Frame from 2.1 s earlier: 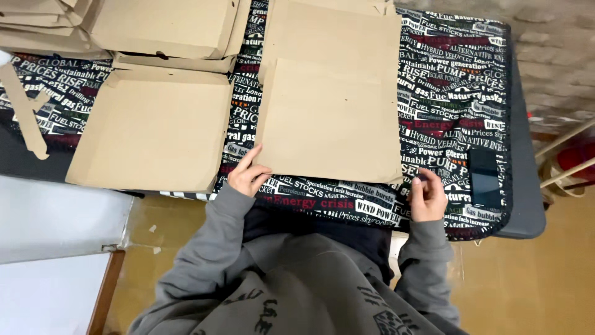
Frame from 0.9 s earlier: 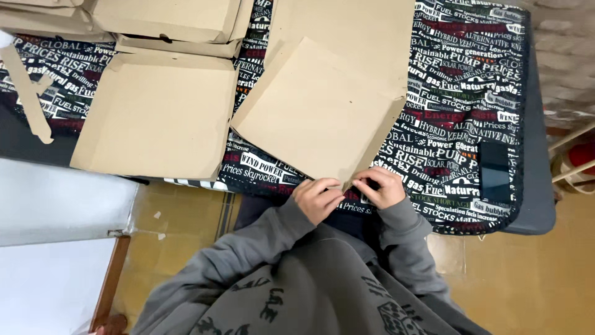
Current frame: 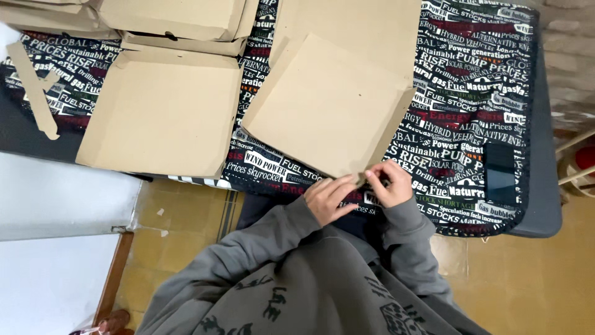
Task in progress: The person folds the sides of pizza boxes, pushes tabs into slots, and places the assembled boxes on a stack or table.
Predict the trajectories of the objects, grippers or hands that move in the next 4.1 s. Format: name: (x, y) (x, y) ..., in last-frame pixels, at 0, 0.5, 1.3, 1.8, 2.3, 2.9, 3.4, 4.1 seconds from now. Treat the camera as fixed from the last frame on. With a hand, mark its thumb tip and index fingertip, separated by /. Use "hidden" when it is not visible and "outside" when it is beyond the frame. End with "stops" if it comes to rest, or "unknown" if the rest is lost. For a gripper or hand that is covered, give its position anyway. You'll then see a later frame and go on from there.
brown cardboard pizza box base: (329, 107) (339, 106) (332, 131) hidden hidden hidden hidden hidden
brown cardboard pizza box lid with finger hole: (164, 112) (164, 112) (188, 93) (383, 93) (341, 129) (332, 144) (341, 137) (341, 119)
left hand: (360, 200)/(352, 186) (233, 168)/(213, 155) (231, 215)/(222, 208) (236, 173)/(249, 152) (269, 180)/(254, 177) (271, 184)/(252, 170) (277, 191)/(255, 178) (281, 185)/(255, 165)
right hand: (364, 173)/(368, 174) (386, 162)/(397, 144) (394, 174)/(405, 158) (444, 202)/(437, 173) (393, 210)/(414, 191) (382, 206)/(388, 199) (383, 207)/(395, 196) (388, 187)/(393, 174)

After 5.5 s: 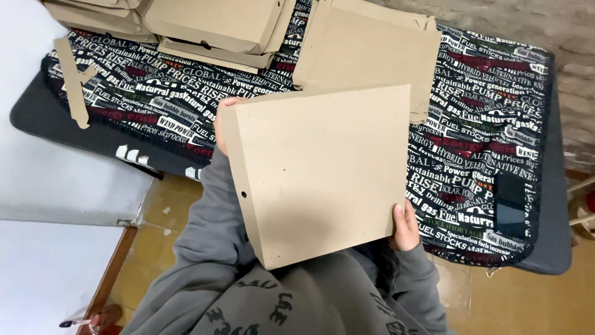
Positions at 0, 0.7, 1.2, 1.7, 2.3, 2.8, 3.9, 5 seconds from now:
brown cardboard pizza box lid with finger hole: (321, 172) (312, 187) (328, 175) (339, 162) (335, 157) (335, 149) (193, 15) (200, 17)
brown cardboard pizza box base: (368, 51) (368, 51) (368, 51) (368, 51) (368, 51) (368, 51) (368, 51) (385, 45)
left hand: (214, 112)/(234, 107) (230, 131)/(224, 103) (245, 161)/(244, 130) (268, 188)/(266, 157) (267, 186)/(262, 151) (277, 213)/(259, 150) (227, 31)/(182, 38) (320, 86)/(318, 87)
right hand: (400, 204)/(396, 193) (391, 212)/(386, 198) (394, 213)/(399, 192) (395, 215)/(403, 191) (412, 225)/(410, 182) (380, 218)/(403, 183) (495, 207)/(527, 200) (417, 199)/(425, 192)

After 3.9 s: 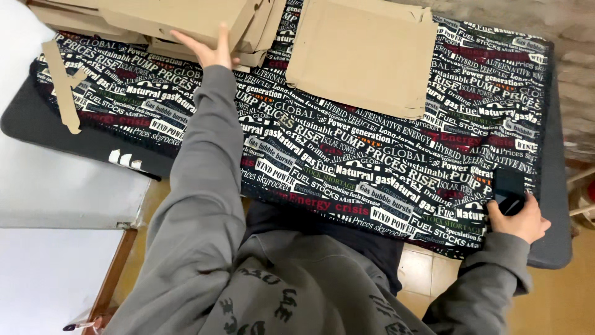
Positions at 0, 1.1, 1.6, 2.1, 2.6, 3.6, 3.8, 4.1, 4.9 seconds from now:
brown cardboard pizza box base: (361, 54) (369, 47) (377, 81) (364, 132) (364, 132) (364, 132) (364, 132) (361, 146) (358, 169)
left hand: (217, 30)/(172, 38) (315, 83)/(314, 84) (320, 123)/(325, 121) (286, 184)/(286, 175) (305, 177)/(302, 173) (305, 180)/(304, 170) (294, 178)/(296, 178) (274, 190)/(276, 189) (274, 213)/(276, 211)
right hand: (496, 202)/(529, 194) (417, 196)/(425, 189) (406, 191)/(426, 171) (377, 189)/(383, 189) (369, 193)/(376, 193) (367, 197)/(371, 194) (390, 203)/(396, 181) (490, 172)/(476, 169) (453, 122)/(444, 117)

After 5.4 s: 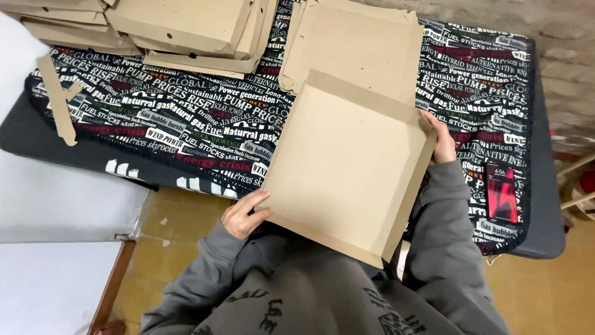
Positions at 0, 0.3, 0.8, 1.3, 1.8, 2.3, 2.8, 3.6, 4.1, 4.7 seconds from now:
brown cardboard pizza box base: (348, 167) (345, 173) (243, 151) (194, 141) (174, 137) stops
brown cardboard pizza box lid with finger hole: (355, 48) (355, 48) (355, 48) (355, 48) (355, 48) (355, 48) (368, 50) (356, 131) (342, 140) (337, 137)
left hand: (268, 214)/(270, 211) (270, 215)/(270, 212) (266, 233)/(261, 235) (248, 194)/(243, 192) (249, 161)/(232, 145) (298, 88)/(293, 83) (287, 79)/(305, 86) (336, 205)/(341, 199) (288, 187)/(284, 181) (269, 176)/(271, 172)
right hand: (433, 117)/(420, 108) (434, 117)/(415, 119) (426, 127)/(420, 123) (410, 134)/(408, 128) (405, 136)/(404, 131) (403, 137)/(401, 133) (401, 135)/(401, 130) (401, 154)/(415, 149) (444, 129)/(465, 120) (339, 200)/(335, 188)

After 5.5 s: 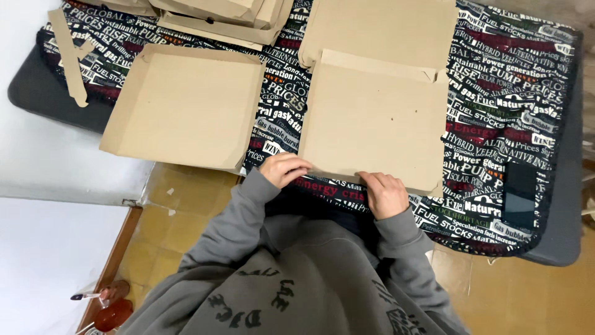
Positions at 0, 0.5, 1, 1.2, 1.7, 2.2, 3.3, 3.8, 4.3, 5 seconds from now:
brown cardboard pizza box base: (186, 108) (186, 108) (186, 108) (186, 108) (186, 108) (186, 108) (191, 108) (188, 105) (243, 83) (363, 154)
brown cardboard pizza box lid with finger hole: (374, 121) (375, 121) (375, 122) (366, 127) (371, 163) (365, 162) (334, 148) (349, 151) (372, 191) hidden
left hand: (308, 171)/(311, 169) (313, 174)/(315, 173) (309, 177)/(308, 169) (300, 177)/(296, 177) (284, 204)/(284, 202) (285, 202)/(283, 200) (252, 176)/(240, 148) (237, 159)/(232, 157) (115, 190)/(127, 138) (293, 196)/(271, 194)
right hand: (369, 183)/(360, 173) (370, 186)/(360, 178) (366, 191)/(356, 182) (403, 180)/(405, 167) (457, 124)/(464, 115) (456, 118)/(445, 112) (411, 194)/(412, 182) (414, 199)/(421, 184) (428, 210)/(436, 185) (425, 211)/(434, 199)

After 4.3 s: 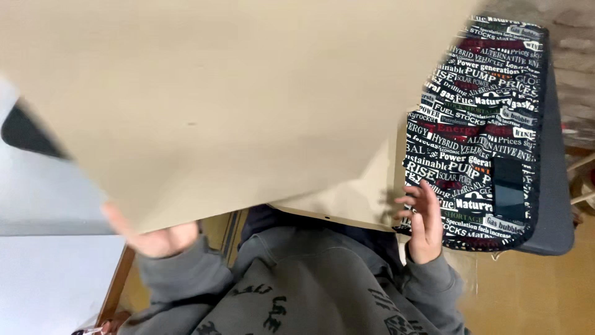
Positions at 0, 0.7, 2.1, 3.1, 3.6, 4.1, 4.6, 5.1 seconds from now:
brown cardboard pizza box base: (218, 102) (344, 160) (339, 157) (309, 181) (303, 183) (304, 185) (298, 186) (298, 173)
brown cardboard pizza box lid with finger hole: (358, 195) hidden (341, 70) (317, 98) (348, 97) hidden hidden hidden
left hand: (97, 215)/(107, 164) (280, 207)/(260, 207) (284, 219)/(256, 171) (201, 124)/(223, 124) (221, 143)/(233, 138) (203, 137)/(214, 111) (226, 143)/(224, 131) (218, 132)/(220, 128)
right hand: (412, 209)/(419, 184) (413, 210)/(421, 198) (405, 208)/(411, 190) (394, 214)/(390, 194) (396, 210)/(391, 191) (389, 209)/(393, 186) (387, 212)/(383, 193) (385, 204)/(385, 166)

